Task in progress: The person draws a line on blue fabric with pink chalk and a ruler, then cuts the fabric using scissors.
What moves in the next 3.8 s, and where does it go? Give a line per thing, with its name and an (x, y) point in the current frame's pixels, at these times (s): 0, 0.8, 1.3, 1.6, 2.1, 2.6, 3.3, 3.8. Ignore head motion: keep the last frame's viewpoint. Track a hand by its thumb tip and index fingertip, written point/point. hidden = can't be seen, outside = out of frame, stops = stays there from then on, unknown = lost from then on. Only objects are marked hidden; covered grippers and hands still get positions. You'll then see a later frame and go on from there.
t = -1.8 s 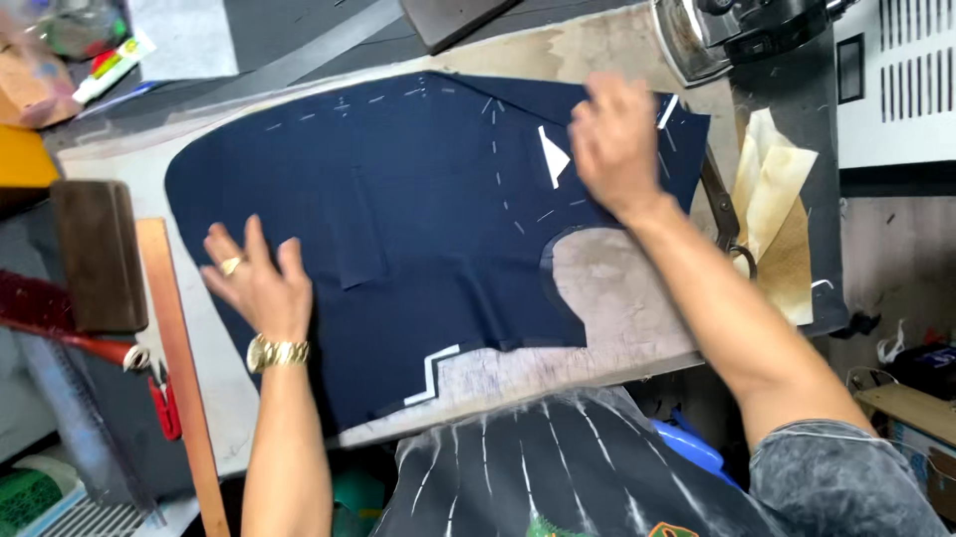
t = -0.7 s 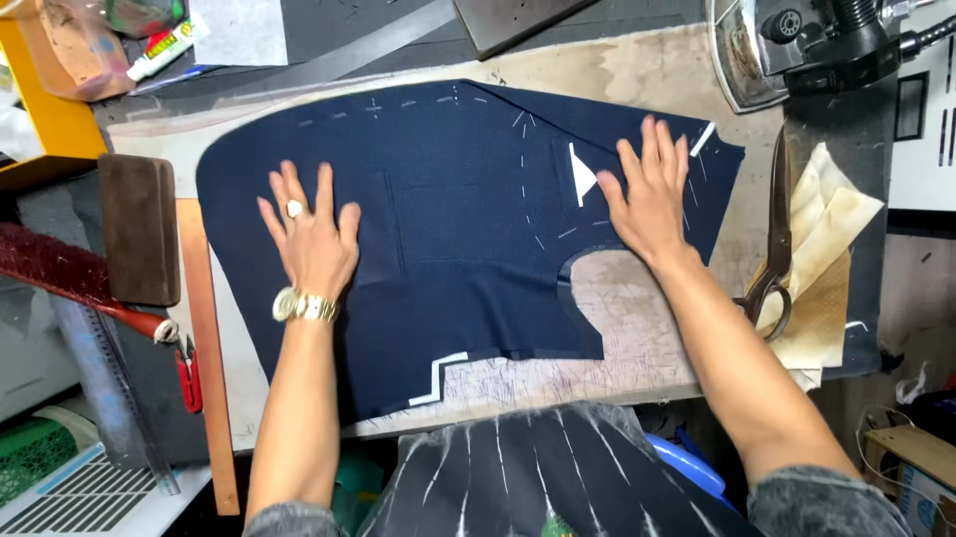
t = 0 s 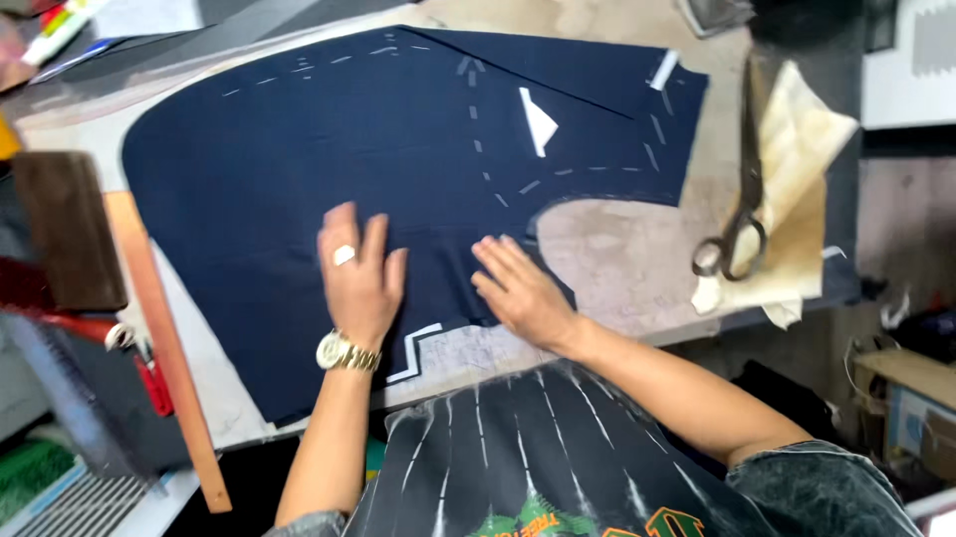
left hand: (412, 248)/(393, 215) (419, 299)/(419, 276) (424, 326)/(424, 302) (463, 359)/(455, 326) (409, 284)/(397, 265) (439, 385)/(422, 343) (334, 366)/(339, 349) (275, 347)/(269, 326)
right hand: (473, 292)/(468, 276) (493, 307)/(489, 294) (479, 381)/(473, 353) (470, 380)/(466, 353) (505, 279)/(493, 263) (488, 365)/(486, 354) (424, 374)/(421, 364) (415, 388)/(411, 375)

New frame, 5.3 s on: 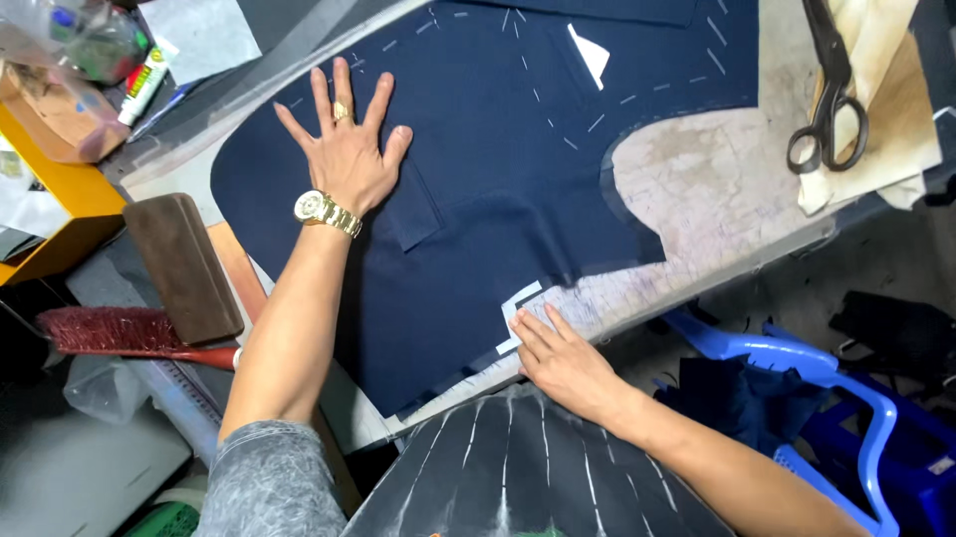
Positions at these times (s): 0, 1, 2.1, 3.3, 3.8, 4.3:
left hand: (408, 129)/(389, 76) (456, 92)/(449, 41) (337, 162)/(315, 112) (429, 102)/(421, 53) (505, 72)/(502, 24) (595, 32)/outside
right hand: (521, 366)/(521, 342) (514, 376)/(518, 354) (433, 428)/(424, 421) (519, 345)/(517, 328) (599, 303)/(598, 296) (628, 288)/(626, 287)

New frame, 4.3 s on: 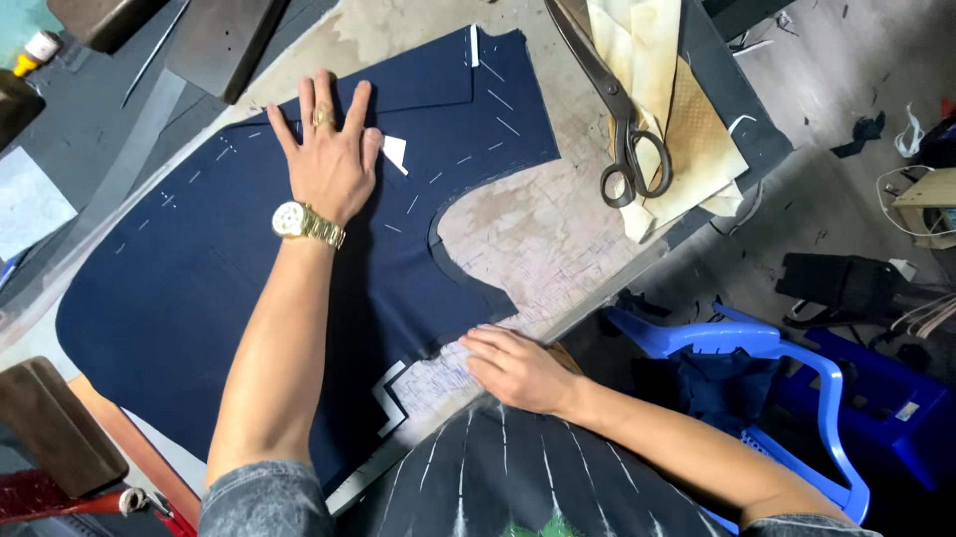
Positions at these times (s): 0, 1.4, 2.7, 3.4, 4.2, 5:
large dark metal tailor's scissors: (620, 112) (619, 115) (478, 161) (478, 163) (566, 159) (651, 136)
left hand: (376, 130)/(368, 84) (420, 129)/(415, 82) (446, 92)/(435, 65) (443, 89)/(434, 67) (445, 98)/(437, 67) (436, 173)/(452, 159)
right hand: (470, 357)/(470, 355) (619, 183)/(622, 164) (458, 202)/(457, 226) (454, 207)/(460, 219) (537, 212)/(544, 221) (631, 190)/(648, 166)

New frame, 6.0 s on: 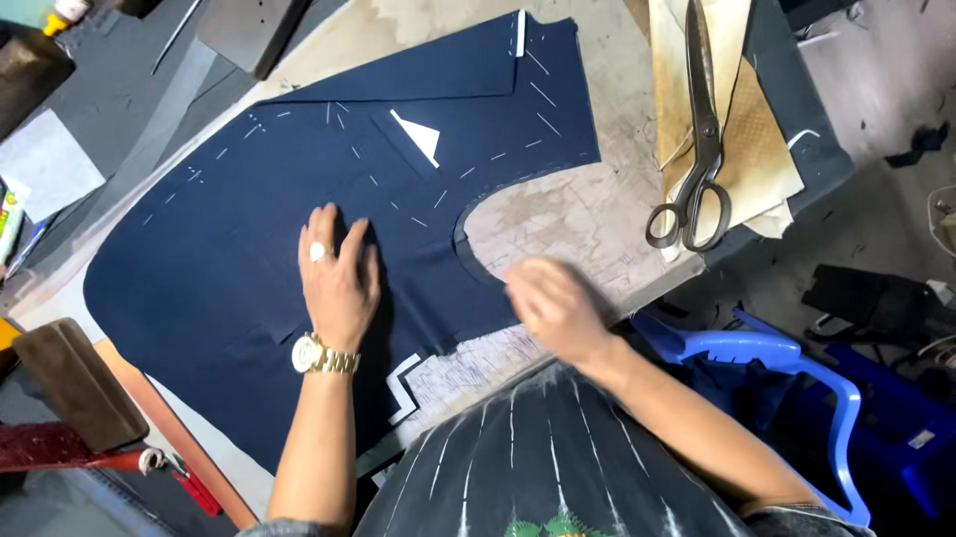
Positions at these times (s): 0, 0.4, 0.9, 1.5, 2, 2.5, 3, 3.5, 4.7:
left hand: (370, 244)/(363, 217) (397, 306)/(385, 282) (385, 349)/(378, 327) (396, 348)/(396, 339) (387, 356)/(388, 342) (412, 356)/(421, 338) (410, 377)/(409, 357) (379, 374)/(379, 362) (478, 329)/(485, 322)
right hand: (509, 282)/(502, 272) (453, 280)/(439, 271) (465, 343)/(455, 331) (438, 341)/(431, 329) (448, 382)/(446, 364) (463, 331)/(447, 323) (459, 371)/(453, 359) (475, 355)/(467, 343) (693, 213)/(707, 183)

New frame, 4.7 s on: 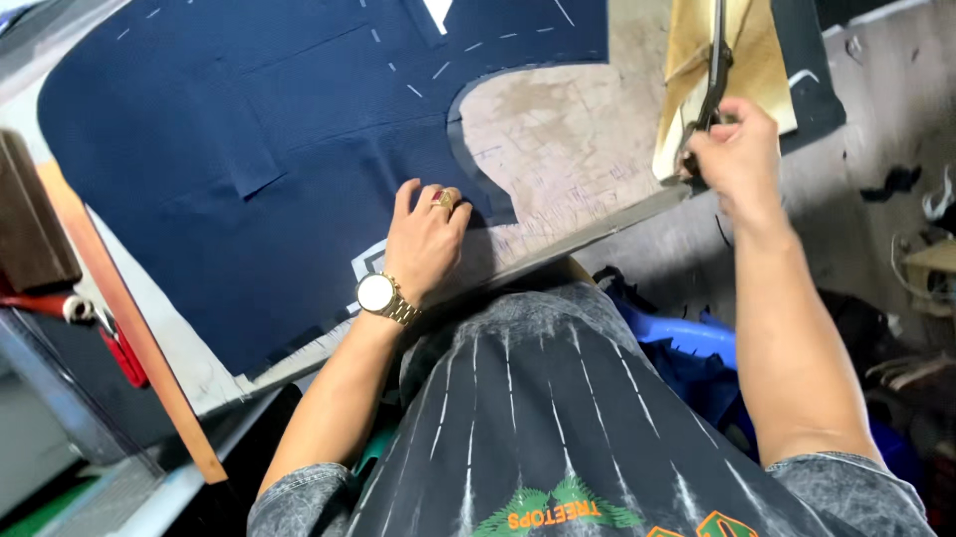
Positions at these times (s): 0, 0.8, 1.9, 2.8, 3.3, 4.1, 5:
large dark metal tailor's scissors: (715, 78) (524, 310) (516, 297) (565, 280) (572, 252) (564, 256) (553, 259)
right hand: (685, 140)/(703, 114) (518, 372)/(515, 363) (500, 354)/(519, 347) (590, 345)/(579, 343) (604, 298)/(610, 305) (591, 308)/(591, 308) (574, 313)/(573, 309)

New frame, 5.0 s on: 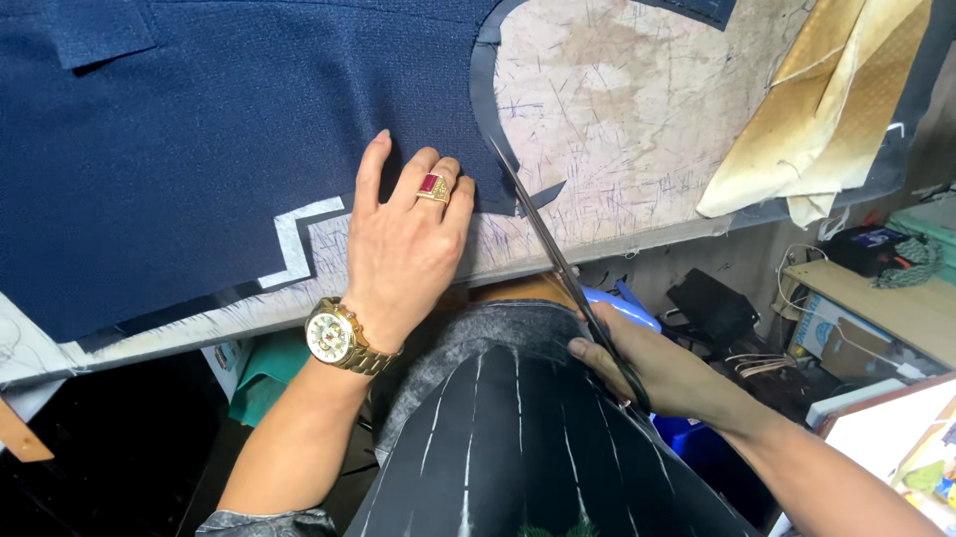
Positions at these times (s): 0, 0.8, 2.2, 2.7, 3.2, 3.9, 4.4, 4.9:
large dark metal tailor's scissors: (568, 276) (550, 270) (501, 260) (482, 249) (471, 245) (447, 227) (431, 204) (438, 208)
left hand: (461, 193)/(471, 178) (454, 192)/(465, 178) (441, 182)/(453, 180) (425, 173)/(451, 171) (384, 143)/(421, 143) (361, 89)/(403, 90) stops
right hand: (575, 349)/(567, 332) (556, 349)/(551, 331) (480, 340)/(486, 327) (453, 321)/(462, 311) (432, 318)/(445, 305) (391, 297)/(402, 296) (365, 263)/(374, 272) (380, 282)/(381, 280)

